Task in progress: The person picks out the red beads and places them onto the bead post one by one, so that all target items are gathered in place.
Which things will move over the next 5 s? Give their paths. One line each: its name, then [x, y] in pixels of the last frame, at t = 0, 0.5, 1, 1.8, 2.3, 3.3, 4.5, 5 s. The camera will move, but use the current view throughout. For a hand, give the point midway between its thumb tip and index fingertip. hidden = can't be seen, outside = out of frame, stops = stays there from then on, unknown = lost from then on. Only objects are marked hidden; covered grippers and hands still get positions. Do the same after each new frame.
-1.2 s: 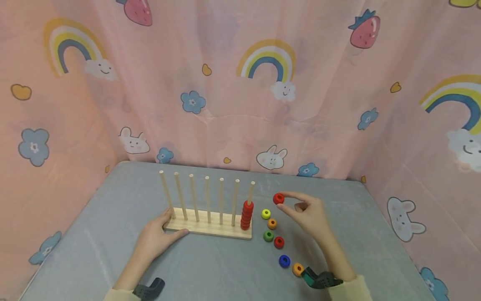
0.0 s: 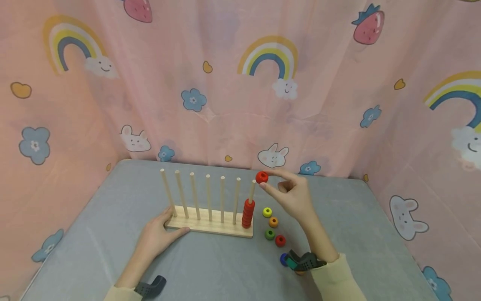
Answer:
red wooden bead: [262, 177] [260, 176] [255, 179] [254, 183] [251, 199] stops
right hand: [268, 179] [265, 178] [261, 181] [260, 185] [261, 186] [270, 193] [286, 235] [285, 240]

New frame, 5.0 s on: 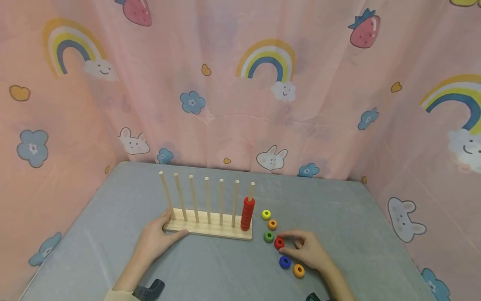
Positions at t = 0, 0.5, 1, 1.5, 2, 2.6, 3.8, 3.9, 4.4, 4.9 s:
red wooden bead: [279, 243] [279, 242] [283, 237] [287, 230] [284, 227] [275, 208] [261, 177] [259, 176] [253, 181] [253, 184]
right hand: [284, 242] [283, 242] [288, 237] [290, 229] [288, 227] [280, 209] [266, 179] [264, 178] [260, 181] [258, 185]

